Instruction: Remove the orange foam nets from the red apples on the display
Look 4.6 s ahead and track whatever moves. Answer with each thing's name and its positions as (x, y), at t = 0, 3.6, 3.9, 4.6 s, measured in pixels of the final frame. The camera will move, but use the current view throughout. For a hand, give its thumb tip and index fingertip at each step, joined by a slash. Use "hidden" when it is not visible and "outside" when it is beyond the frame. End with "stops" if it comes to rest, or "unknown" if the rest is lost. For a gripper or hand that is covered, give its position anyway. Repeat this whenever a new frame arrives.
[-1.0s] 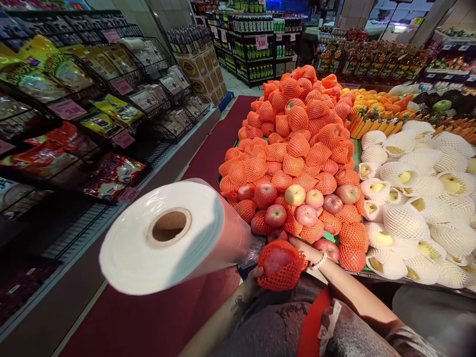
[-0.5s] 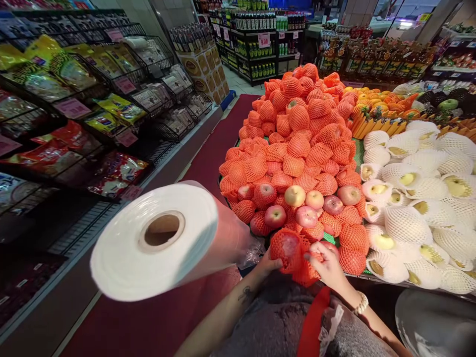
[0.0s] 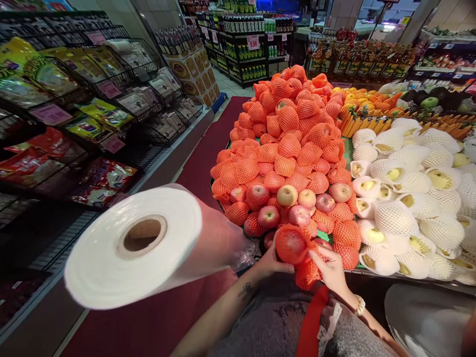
bunch of orange foam nets: (306, 268) (308, 239) (303, 242) (311, 243)
left hand: (293, 274)/(294, 240) (306, 234)/(313, 228) (299, 235)/(308, 231) (310, 246)/(314, 227)
right hand: (306, 257)/(304, 245) (312, 249)/(319, 235) (329, 249)/(328, 235) (306, 257)/(312, 236)

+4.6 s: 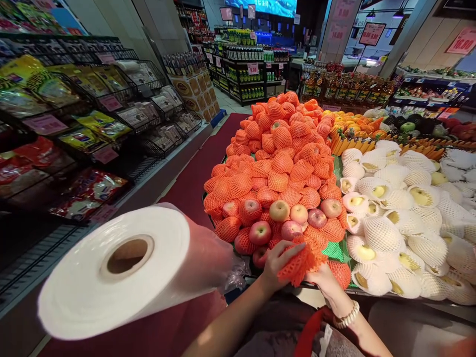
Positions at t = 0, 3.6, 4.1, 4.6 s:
bunch of orange foam nets: (300, 261) (298, 285) (289, 287) hidden
dark red apple: hidden (314, 264) (339, 263) (361, 263)
left hand: (300, 264)/(303, 245) (306, 284)/(304, 262) (293, 282)/(296, 263) unknown

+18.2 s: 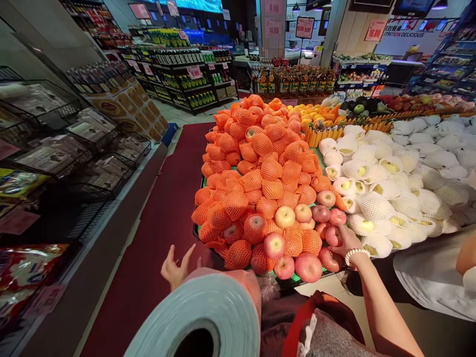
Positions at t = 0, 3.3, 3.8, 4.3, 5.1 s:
pinkish red apple: (334, 236) (344, 236) (336, 235) (365, 233) (334, 237)
single orange foam net: (310, 242) (310, 242) (309, 242) (309, 242) (302, 252)
left hand: (198, 254)/(195, 245) (303, 332)/(310, 317) (317, 249)/(314, 235) (314, 256)/(315, 232) (313, 256)/(296, 240)

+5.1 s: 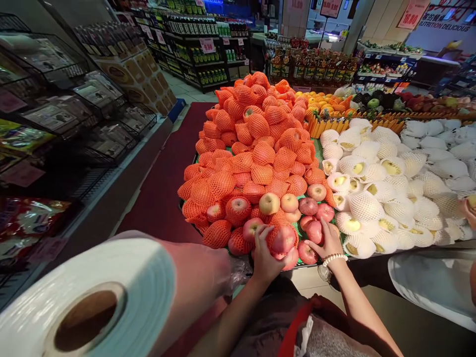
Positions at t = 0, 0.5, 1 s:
large red apple: (282, 239) (296, 280) hidden
single orange foam net: (277, 241) (278, 270) (278, 343)
left hand: (288, 246)/(272, 228) (275, 289)/(278, 284) (274, 328)/(279, 323)
right hand: (308, 238)/(320, 218) (277, 298)/(295, 258) unknown

